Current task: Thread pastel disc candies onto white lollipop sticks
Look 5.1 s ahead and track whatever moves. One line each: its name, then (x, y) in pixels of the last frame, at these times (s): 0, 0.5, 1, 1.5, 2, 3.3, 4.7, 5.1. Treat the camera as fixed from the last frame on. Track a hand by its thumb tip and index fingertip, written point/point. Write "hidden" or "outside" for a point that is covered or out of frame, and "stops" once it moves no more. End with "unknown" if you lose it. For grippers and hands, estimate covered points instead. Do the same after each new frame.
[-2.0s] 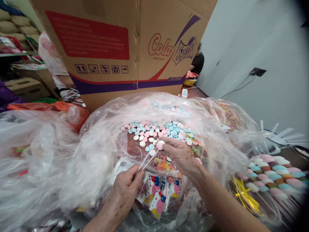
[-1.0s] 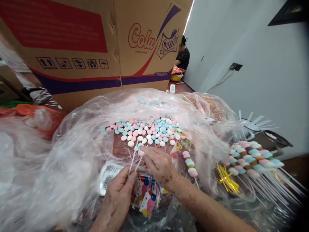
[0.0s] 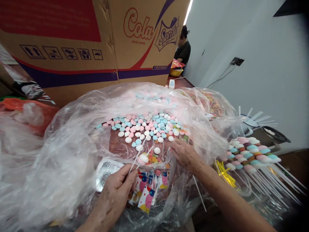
white lollipop stick: (143, 159) (150, 164) (152, 166) (151, 164) (140, 160) (143, 163) stops
white lollipop stick: (135, 160) (145, 162) (146, 166) (146, 160) (132, 161) (138, 159) (141, 158) (142, 156)
pink and white disc candy pair: (143, 159) (150, 164) (151, 166) (151, 164) (140, 159) (143, 163) stops
red ring candy: hidden (167, 150) (163, 154) (157, 158) (145, 154) (147, 158) stops
white disc candy pair: hidden hidden hidden hidden hidden (160, 146) (150, 154) (148, 157)
left hand: (138, 170)/(135, 185) (142, 174)/(144, 183) (144, 174)/(147, 182) (144, 173)/(145, 181) (134, 170)/(132, 186) (135, 172)/(132, 187) (140, 172)/(143, 174) (141, 169)/(143, 174)
right hand: (175, 149)/(171, 150) (167, 151)/(165, 150) (164, 155)/(163, 152) (168, 152)/(163, 143) (170, 140)/(166, 142) (159, 148)/(159, 145) (154, 157)/(145, 147) (152, 160)/(144, 150)

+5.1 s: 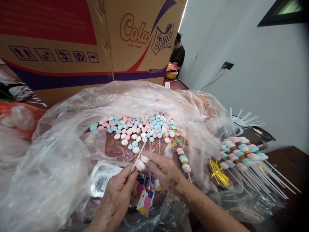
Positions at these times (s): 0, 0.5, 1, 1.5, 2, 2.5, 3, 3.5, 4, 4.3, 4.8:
white lollipop stick: (141, 164) (141, 165) (138, 164) (143, 167) (143, 166) (143, 166) (142, 168) (141, 171) (128, 162) (130, 165) (131, 165)
white lollipop stick: (138, 158) (136, 160) (130, 165) (140, 162) (141, 161) (143, 161) (143, 162) (147, 161) (122, 157) (122, 163) (123, 163)
pink and white disc candy pair: (140, 166) (140, 167) (136, 167) (141, 169) (142, 167) (142, 168) (140, 169) (139, 172) (125, 166) (128, 167) (128, 168)
red ring candy: (143, 161) (144, 162) (139, 162) (145, 164) (145, 162) (145, 164) (144, 165) (142, 170) (128, 161) (131, 163) (132, 163)
white disc candy pair: (144, 159) (147, 158) (143, 157) (149, 160) (149, 158) (149, 159) (148, 161) (145, 167) (132, 156) (135, 158) (136, 159)
orange ring candy: hidden hidden hidden (161, 146) (157, 150) (156, 154) (154, 156) (150, 166) (138, 151) (140, 152) (141, 153)
left hand: (138, 171)/(140, 176) (136, 174)/(139, 178) (131, 174)/(132, 185) (136, 175)/(136, 186) (138, 174)/(142, 179) (138, 174)/(143, 174) (136, 174)/(139, 183) (136, 175)/(139, 184) (125, 168)/(124, 181) (127, 171)/(122, 190) (128, 172)/(123, 191)
right hand: (149, 162)/(140, 152) (175, 147)/(173, 148) (174, 151)/(171, 150) (161, 148)/(161, 147) (157, 152)/(156, 150) (158, 154)/(154, 152) (155, 158)/(152, 155) (149, 167)/(145, 168) (167, 134)/(164, 136) (163, 136)/(159, 136) (161, 138)/(157, 138)

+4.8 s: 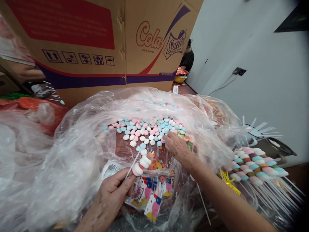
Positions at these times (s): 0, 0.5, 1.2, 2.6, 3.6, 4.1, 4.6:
white lollipop stick: (140, 167) (142, 168) (141, 169) (146, 167) (151, 166) (238, 167) (252, 177)
white lollipop stick: (133, 164) (134, 166) (134, 164) (143, 161) (141, 162) hidden hidden
pink and white disc candy pair: (138, 169) (139, 170) (139, 171) (144, 169) (144, 168) (202, 165) (242, 178)
red ring candy: (141, 166) (143, 166) (142, 166) (148, 165) (149, 165) hidden hidden
white disc candy pair: (145, 162) (147, 163) (146, 162) (152, 160) (151, 160) (204, 154) hidden
pink and blue disc candy pair: hidden (168, 144) (165, 145) (160, 149) (154, 153) (207, 142) (248, 153)
left hand: (137, 174)/(132, 192) (140, 176)/(136, 191) (138, 175)/(135, 189) (141, 175)/(138, 189) (143, 175)/(140, 182) unknown
right hand: (168, 142)/(165, 142) (171, 144)/(168, 145) (168, 146)/(164, 146) (161, 151)/(160, 144) (157, 159)/(150, 147) (208, 154)/(204, 138) (246, 160)/(237, 147)

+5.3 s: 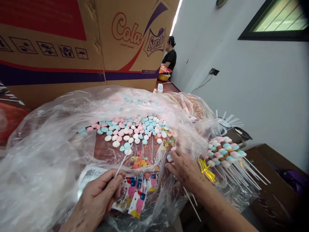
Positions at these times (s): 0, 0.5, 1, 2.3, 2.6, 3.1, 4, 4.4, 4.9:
white lollipop stick: (181, 182) (177, 187) stops
white lollipop stick: (121, 165) (120, 163) (120, 162) (118, 162) (119, 162) (125, 161) (126, 162) (126, 162) (128, 162)
pink and white disc candy pair: (192, 172) (175, 178) stops
left hand: (125, 175)/(123, 184) (125, 173)/(122, 185) (124, 171)/(123, 183) (121, 170)/(122, 178) (118, 171)/(119, 175) (122, 175)/(121, 186) (123, 175)/(122, 187) (122, 175)/(123, 186) (124, 175)/(125, 185)
right hand: (171, 161)/(169, 158) (167, 151)/(167, 153) (167, 148)/(164, 149) unknown

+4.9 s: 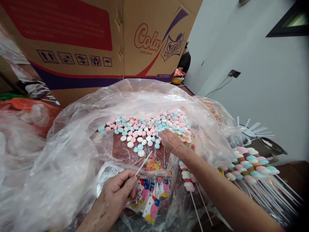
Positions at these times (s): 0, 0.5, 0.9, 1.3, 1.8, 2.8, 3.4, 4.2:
pink and white disc candy pair: hidden (163, 148) (162, 149) (159, 148) (160, 151) (153, 152) (142, 163) (143, 166)
left hand: (140, 176)/(140, 186) (137, 177)/(137, 187) (138, 178)/(136, 188) (136, 178)/(140, 182) (138, 177)/(144, 179) (138, 175)/(142, 175) (140, 172)/(140, 183) (140, 175)/(139, 189)
right hand: (165, 139)/(160, 140) (163, 149)/(160, 148) (164, 151)/(161, 151) (161, 150)/(158, 152) (159, 152)/(158, 149) (153, 154)/(148, 147) (166, 147)/(160, 144) (173, 146)/(172, 149)

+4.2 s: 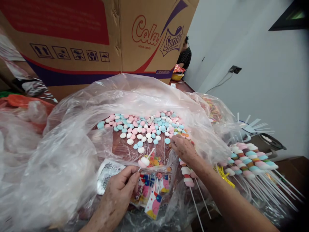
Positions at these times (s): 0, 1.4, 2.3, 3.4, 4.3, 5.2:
white lollipop stick: (145, 160) (148, 163) (145, 160) (137, 160) (137, 162) (143, 161)
pink and white disc candy pair: (143, 162) (147, 164) (144, 162) (136, 160) (136, 162) (141, 163)
small ring candy: hidden (159, 150) (150, 156) (142, 155) (142, 156) (147, 158)
white and blue disc candy pair: hidden hidden hidden (151, 139) (155, 147) (156, 147)
left hand: (140, 171)/(139, 184) (140, 173)/(140, 184) (138, 170)/(139, 179) (132, 169)/(132, 178) (132, 172)/(128, 186) (135, 171)/(137, 180)
right hand: (173, 143)/(172, 146) (161, 150)/(160, 149) (162, 144)/(156, 139) (154, 141)/(149, 139) (158, 147)/(155, 147) (156, 148)/(154, 143)

